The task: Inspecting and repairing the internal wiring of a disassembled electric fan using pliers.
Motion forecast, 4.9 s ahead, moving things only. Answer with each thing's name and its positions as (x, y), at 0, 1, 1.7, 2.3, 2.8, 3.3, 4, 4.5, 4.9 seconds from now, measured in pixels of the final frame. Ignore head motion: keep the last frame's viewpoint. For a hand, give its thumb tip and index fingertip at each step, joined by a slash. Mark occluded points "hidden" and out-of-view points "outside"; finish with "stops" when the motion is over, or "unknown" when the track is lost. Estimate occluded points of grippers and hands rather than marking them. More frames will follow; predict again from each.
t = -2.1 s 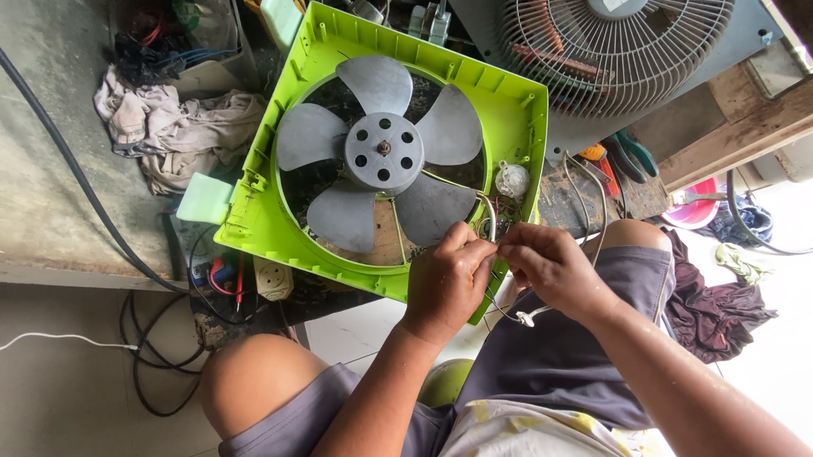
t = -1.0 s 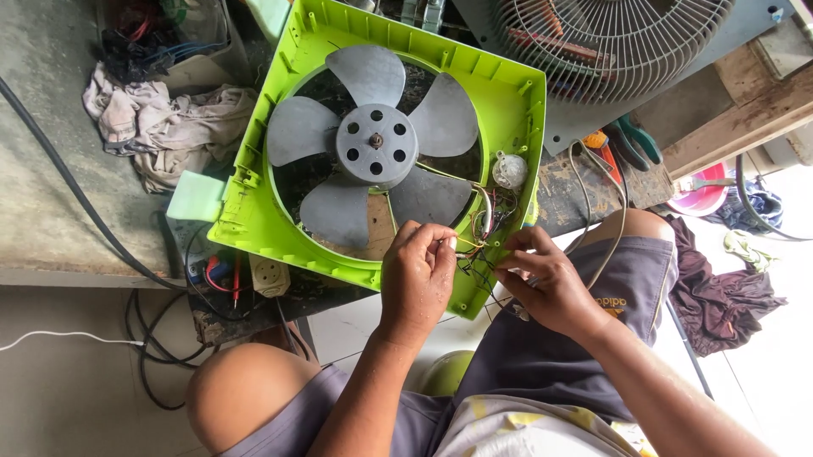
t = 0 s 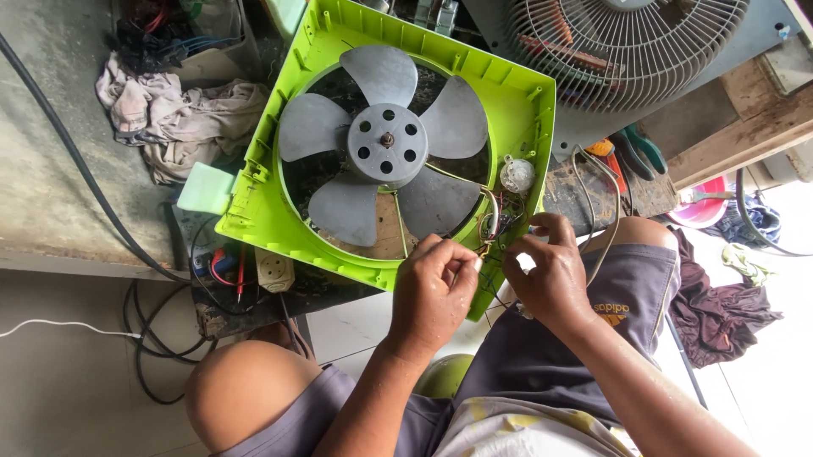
gray-white power cord: (616, 221) (612, 217) (602, 223) (626, 224) (629, 224) (638, 218) (613, 224) stops
left hand: (472, 261)/(473, 262) (443, 239)/(451, 234) (444, 241)/(452, 235) (448, 242)/(454, 238) (453, 246)/(459, 240) (447, 244)/(453, 238) (476, 281)/(479, 281) (485, 273)/(488, 269) (482, 275)/(484, 265)
right hand: (509, 256)/(512, 255) (485, 255)/(486, 246) (471, 260)/(476, 253) (500, 267)/(501, 267) (507, 272)/(500, 267) (512, 267)/(497, 270) (512, 280)/(499, 265) (512, 278)/(495, 259) (506, 255)/(496, 247)

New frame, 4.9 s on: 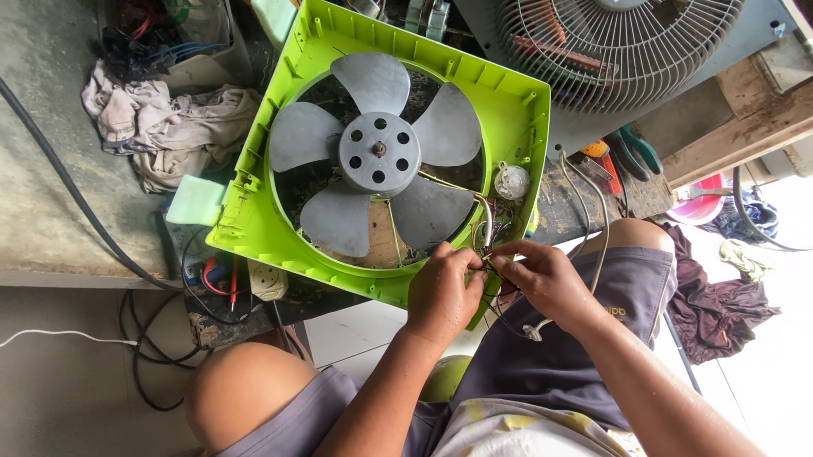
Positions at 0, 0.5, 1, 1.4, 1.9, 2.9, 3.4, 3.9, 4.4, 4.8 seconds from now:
bundle of thin colored wires: (488, 259) (485, 260) (484, 259) (483, 260) (486, 258) (486, 275) (491, 275) (492, 278) (500, 277) (518, 277)
gray-white power cord: (606, 230) (610, 228) (616, 227) (615, 228) (629, 226) (676, 236) (667, 227) (654, 231) (662, 228) (653, 227)
left hand: (476, 280)/(478, 269) (471, 275)/(475, 275) (465, 278)/(465, 282) (462, 280)/(466, 280) (472, 311)/(450, 299) (465, 304)/(460, 304) (462, 306)/(457, 310) (464, 307)/(457, 307) (484, 320)/(478, 301) (516, 284)/(522, 263)
right hand: (500, 259)/(490, 250) (487, 245)/(484, 251) (494, 250)/(491, 259) (495, 250)/(490, 255) (502, 237)/(492, 246) (517, 297)/(508, 296) (525, 293)/(525, 295) (521, 298)/(518, 296) (530, 288)/(519, 279) (527, 285)/(524, 271)

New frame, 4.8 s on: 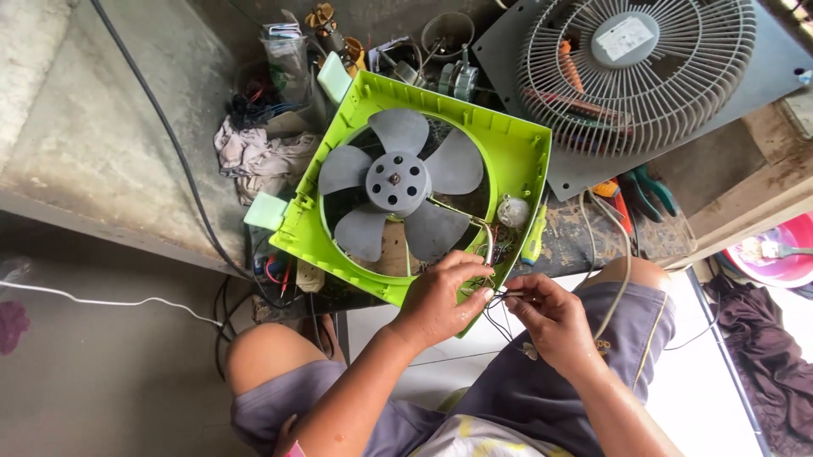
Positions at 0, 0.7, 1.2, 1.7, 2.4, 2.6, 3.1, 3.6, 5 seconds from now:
gray-white power cord: (628, 258) (614, 257) (611, 257) (604, 260) (600, 257) (598, 258) (589, 242) (590, 246) (609, 256)
left hand: (482, 291)/(492, 275) (493, 296)/(497, 292) (496, 285)/(494, 289) (497, 290)/(495, 294) (488, 291)/(491, 297) (494, 291)/(499, 295) (495, 297)/(487, 298) (494, 297)/(493, 298) (488, 287)/(496, 287)
right hand: (508, 301)/(507, 288) (502, 294)/(503, 284) (505, 280)/(520, 295) (491, 289)/(513, 298) (496, 290)/(508, 316) (506, 293)/(517, 315) (506, 302)/(502, 297) (508, 301)/(507, 300) (518, 288)/(509, 288)

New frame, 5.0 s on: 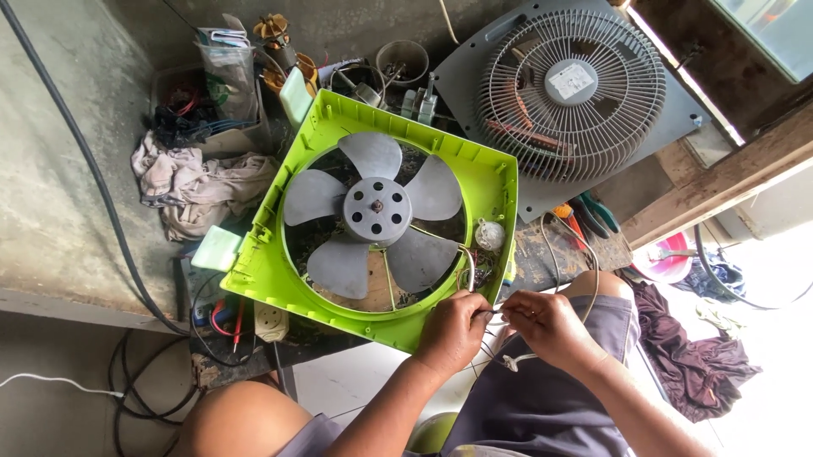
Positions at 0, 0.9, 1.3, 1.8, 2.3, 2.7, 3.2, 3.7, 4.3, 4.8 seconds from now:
teal-handled pliers: (592, 212) (592, 212) (592, 212) (592, 212) (586, 205) (593, 221) (649, 268) (558, 319) (551, 324) (564, 329)
gray-white power cord: (596, 273) (592, 272) (582, 274) (575, 262) (578, 279) (577, 277) (580, 280) (558, 281) (548, 282) (562, 286)
left hand: (484, 314)/(491, 312) (482, 317)/(482, 319) (486, 320)/(481, 322) (478, 312)/(484, 312) (482, 313)/(485, 313) (484, 310)/(487, 310) (483, 307)/(487, 308) (493, 314)/(496, 315) (493, 316)/(494, 320) (499, 322)/(500, 321)
right hand: (512, 311)/(502, 311) (510, 315)/(503, 311) (506, 327)/(507, 326) (546, 293)/(532, 273) (581, 219)/(591, 209) (594, 236)/(606, 235) (631, 282)/(640, 287) (572, 338)/(578, 321) (562, 342)/(576, 334) (572, 352)/(590, 356)

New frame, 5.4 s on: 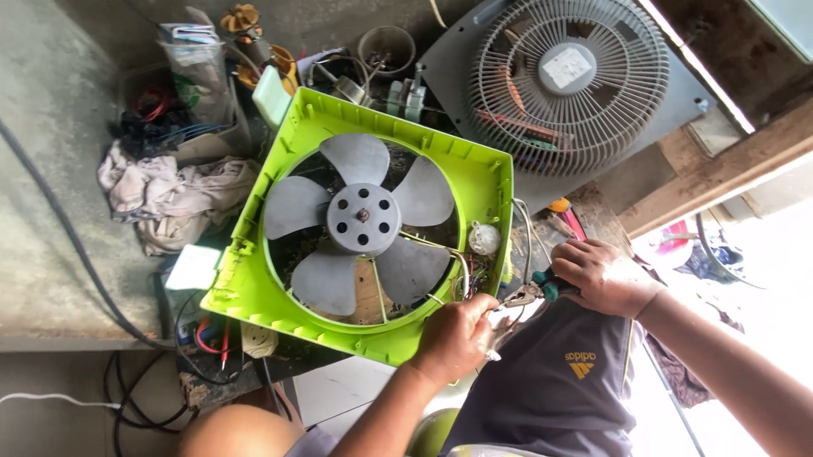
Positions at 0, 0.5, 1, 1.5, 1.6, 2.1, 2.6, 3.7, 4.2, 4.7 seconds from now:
green fan housing with gray blades: (365, 226) (361, 241) stops
bundle of thin colored wires: (484, 308) (468, 314) (459, 306) (456, 290) (453, 288) (464, 303) (461, 316) (458, 316) (455, 320) (461, 315)
teal-handled pliers: (542, 288) (582, 263) (632, 219) (609, 225) (604, 223) (594, 218) (602, 231) stops
gray-white power cord: (528, 260) (554, 279) (564, 273) (557, 257) (554, 253) (557, 271) (547, 258) (522, 252) (541, 258) (540, 256)
left hand: (484, 318)/(498, 308) (472, 328)/(478, 304) (454, 293)/(455, 296) (421, 255)/(425, 253) (415, 251)/(419, 250) (445, 287)/(448, 287) (448, 303)/(447, 309) (437, 332)/(444, 317) (418, 331)/(434, 318) (459, 321)/(460, 300)
right hand: (551, 288)/(558, 274) (586, 266)/(599, 258) (620, 230)/(632, 248) (604, 239)/(614, 249) (600, 240)/(614, 251) (578, 236)/(599, 238) (550, 290)/(542, 286) (477, 304)/(476, 309) (473, 296)/(473, 303) (465, 308)/(461, 307)

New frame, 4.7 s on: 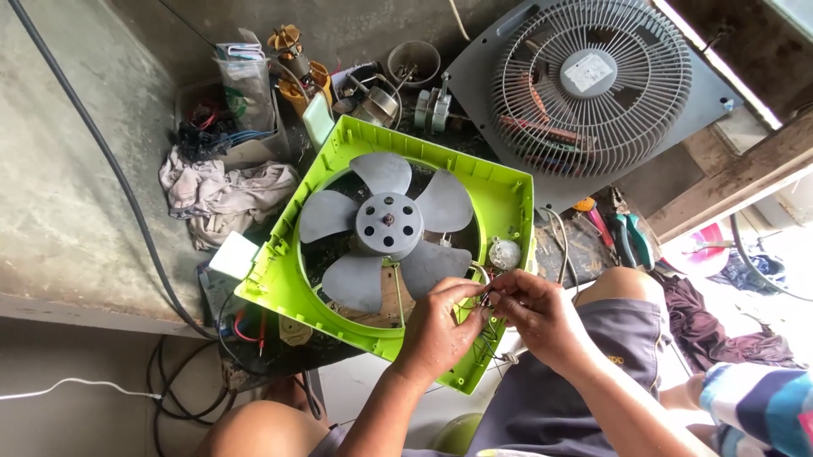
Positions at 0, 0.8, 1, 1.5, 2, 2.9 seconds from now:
gray-white power cord: (564, 248) (579, 251) (582, 253) (590, 258) (591, 259) (582, 248)
left hand: (485, 309)/(486, 289) (481, 298)/(486, 303) (479, 291)/(483, 297) (487, 305)/(490, 308) (493, 311)/(496, 312) (488, 305)/(493, 304)
right hand: (490, 297)/(486, 297) (487, 334)/(503, 314) (503, 318)/(499, 314) (503, 312)/(503, 310) (510, 310)/(510, 310) (497, 301)/(495, 294)

